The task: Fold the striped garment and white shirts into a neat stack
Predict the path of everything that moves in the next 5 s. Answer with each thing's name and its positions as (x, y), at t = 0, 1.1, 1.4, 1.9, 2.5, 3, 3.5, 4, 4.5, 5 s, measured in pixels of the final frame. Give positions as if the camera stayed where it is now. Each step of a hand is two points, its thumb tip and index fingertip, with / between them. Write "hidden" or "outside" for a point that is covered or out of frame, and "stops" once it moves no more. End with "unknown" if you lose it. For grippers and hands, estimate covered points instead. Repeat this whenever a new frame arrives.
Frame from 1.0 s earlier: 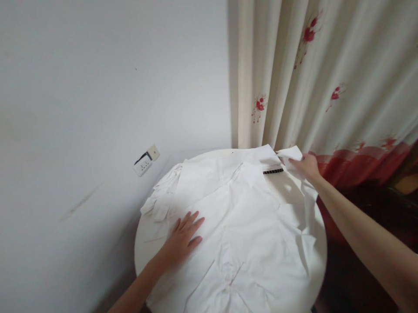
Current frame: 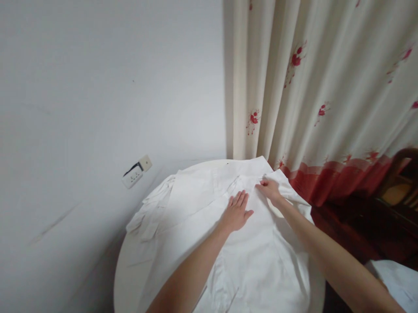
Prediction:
white shirt: (236, 248) (229, 249) (228, 251) (230, 257) (236, 261) (229, 264) (226, 260) (228, 256) (226, 253) hidden
left hand: (252, 212)/(249, 195) (235, 210)/(235, 198) (195, 242)/(198, 225) (174, 261)/(176, 241) (147, 293)/(158, 266) (197, 257)/(203, 238) (195, 255)/(201, 237) (168, 259)/(162, 238) (184, 272)/(192, 248) (183, 268)/(190, 246)
right hand: (256, 185)/(256, 188) (237, 203)/(233, 194) (236, 205)/(233, 195) (215, 226)/(212, 212) (226, 220)/(223, 207) (217, 227)/(217, 212) (232, 206)/(231, 195) unknown

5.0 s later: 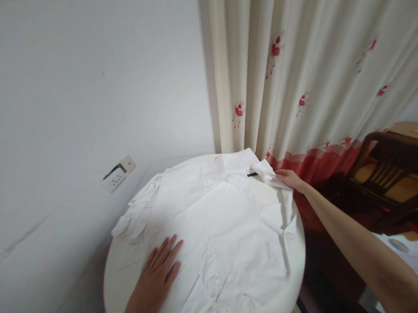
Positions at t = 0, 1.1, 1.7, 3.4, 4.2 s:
left hand: (176, 263)/(182, 242) (215, 209)/(219, 207) (203, 205)/(201, 197) (167, 192)/(166, 188) (170, 189)/(169, 187)

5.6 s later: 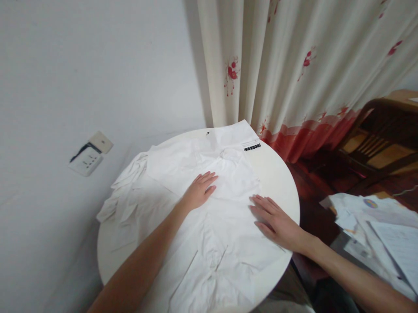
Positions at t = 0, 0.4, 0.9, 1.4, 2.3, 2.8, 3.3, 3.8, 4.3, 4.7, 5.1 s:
left hand: (215, 187)/(219, 178) (215, 187)/(219, 178) (216, 187)/(221, 179) (219, 192)/(226, 182) (195, 180)/(193, 169) (158, 181)/(162, 173) (192, 181)/(194, 170) (213, 196)/(217, 180) (212, 195)/(216, 180) (212, 194)/(217, 181) (215, 197)/(222, 185)
right hand: (260, 225)/(250, 210) (284, 248)/(281, 250) (284, 248)/(284, 252) (299, 219)/(294, 222) (247, 205)/(246, 188) (246, 205)/(246, 188) (246, 205)/(247, 188) (241, 199)/(238, 182) (249, 197)/(252, 181) (244, 189)/(247, 175) (223, 204)/(223, 188)

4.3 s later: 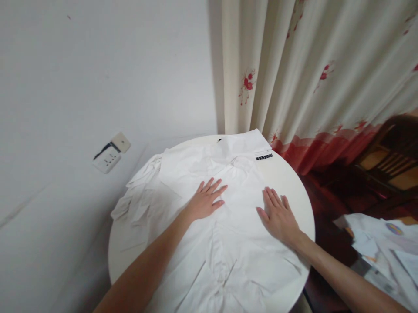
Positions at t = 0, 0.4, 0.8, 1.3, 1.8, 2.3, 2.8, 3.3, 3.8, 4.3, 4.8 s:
left hand: (222, 202)/(227, 187) (222, 201)/(227, 188) (224, 205)/(232, 193) (226, 204)/(234, 192) (224, 201)/(229, 188) (221, 195)/(224, 181) (224, 201)/(229, 189) (224, 202)/(229, 189) (224, 198)/(228, 183) (227, 207)/(230, 187) (218, 298)/(227, 262)
right hand: (260, 208)/(263, 191) (255, 199)/(259, 185) (233, 213)/(233, 196) (234, 211)/(235, 195) (263, 194)/(265, 182) (263, 195)/(264, 183) (255, 203)/(246, 189) (259, 199)/(255, 187) (266, 199)/(258, 185) (265, 198)/(258, 187) (256, 251)/(241, 232)

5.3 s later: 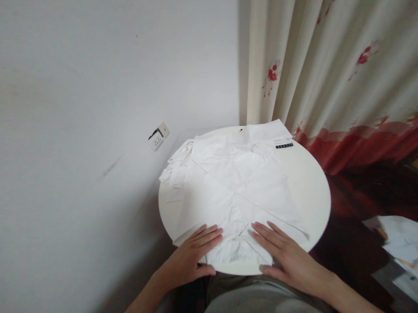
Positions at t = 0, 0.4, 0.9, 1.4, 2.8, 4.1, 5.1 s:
left hand: (215, 277)/(225, 238) (201, 252)/(220, 240) (208, 244)/(217, 242) (209, 238)/(215, 239) (213, 218)/(214, 219) (251, 243)/(253, 219) (211, 252)/(211, 227)
right hand: (265, 271)/(251, 235) (277, 268)/(254, 243) (268, 268)/(253, 240) (270, 251)/(257, 240) (267, 217)/(268, 218) (252, 231)/(241, 213) (254, 240)/(253, 213)

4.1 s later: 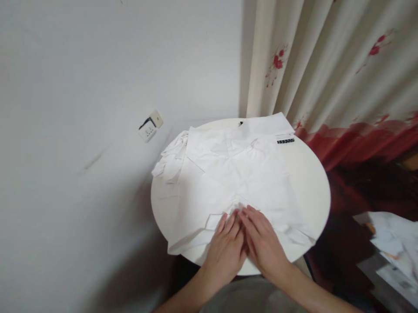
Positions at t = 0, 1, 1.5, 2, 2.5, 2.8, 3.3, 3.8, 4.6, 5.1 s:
left hand: (249, 243)/(251, 218) (207, 251)/(207, 227) (241, 245)/(243, 218) (199, 247)/(207, 227) (176, 257)/(182, 238) (214, 248)/(227, 243) (296, 247)/(302, 241) (284, 243)/(294, 233) (178, 245)/(209, 229) (174, 249)/(188, 240)
right hand: (251, 231)/(240, 213) (252, 241)/(252, 213) (251, 244)/(241, 222) (285, 235)/(268, 221) (312, 244)/(296, 239) (313, 244)/(309, 239) (310, 240)/(302, 233) (304, 240)/(285, 222) (287, 233)/(261, 220) (313, 240)/(296, 234)

